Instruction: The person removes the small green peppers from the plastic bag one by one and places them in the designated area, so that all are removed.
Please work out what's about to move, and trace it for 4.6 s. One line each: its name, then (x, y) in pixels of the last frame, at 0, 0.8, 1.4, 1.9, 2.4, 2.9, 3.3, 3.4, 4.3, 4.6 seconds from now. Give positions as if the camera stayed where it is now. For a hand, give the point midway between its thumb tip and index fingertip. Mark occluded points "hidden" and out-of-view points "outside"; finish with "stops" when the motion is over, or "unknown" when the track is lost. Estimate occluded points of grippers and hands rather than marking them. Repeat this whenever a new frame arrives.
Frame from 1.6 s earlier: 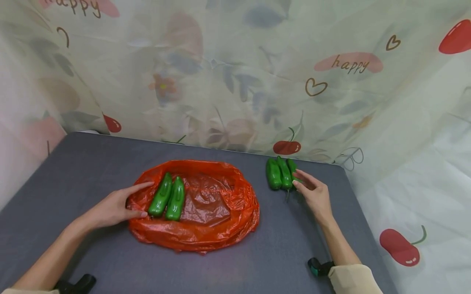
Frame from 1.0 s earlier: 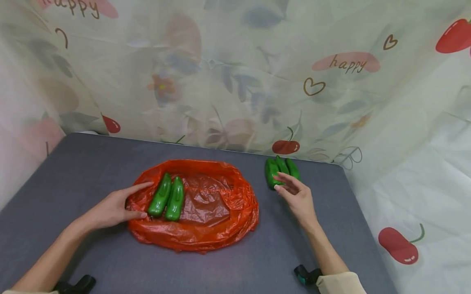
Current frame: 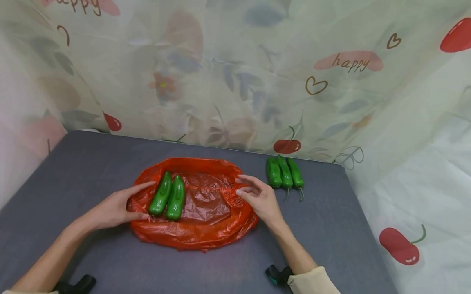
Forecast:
small green pepper: (177, 199) (177, 199) (177, 199) (177, 199) (176, 198) (178, 197) (184, 196) (185, 196) (201, 180) (209, 174)
right hand: (238, 183) (204, 194) (186, 199) (177, 202) (172, 201) (174, 200) (180, 199) (182, 200) (199, 183) (208, 177)

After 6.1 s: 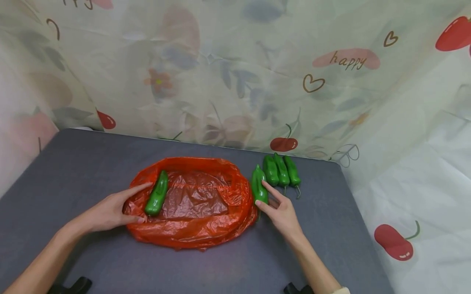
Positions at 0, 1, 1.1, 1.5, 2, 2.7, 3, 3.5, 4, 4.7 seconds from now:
small green pepper: (260, 186) (274, 202) (274, 203) (278, 204) stops
right hand: (257, 190) (271, 204) (272, 204) (275, 207) (277, 205) (276, 206) (279, 204) (271, 194) (250, 189) (212, 188)

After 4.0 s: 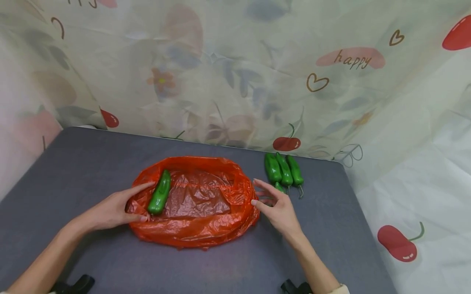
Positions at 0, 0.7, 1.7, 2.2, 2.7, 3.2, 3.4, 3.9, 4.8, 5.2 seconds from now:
small green pepper: (160, 194) (160, 194) (160, 194) (160, 194) (160, 194) (161, 192) (161, 192) (163, 191) (185, 187) (199, 186)
right hand: (252, 189) (215, 187) (181, 191) (172, 192) (166, 194) (159, 195) (158, 194) (162, 194) (185, 190) (199, 190)

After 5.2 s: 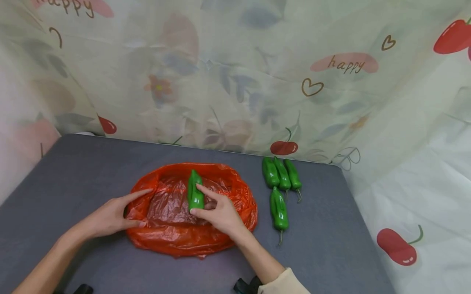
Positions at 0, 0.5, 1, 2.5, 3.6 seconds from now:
small green pepper: (196, 192) (213, 190) (231, 192) (292, 205) (295, 210)
right hand: (196, 195) (213, 193) (230, 195) (290, 205) (293, 212)

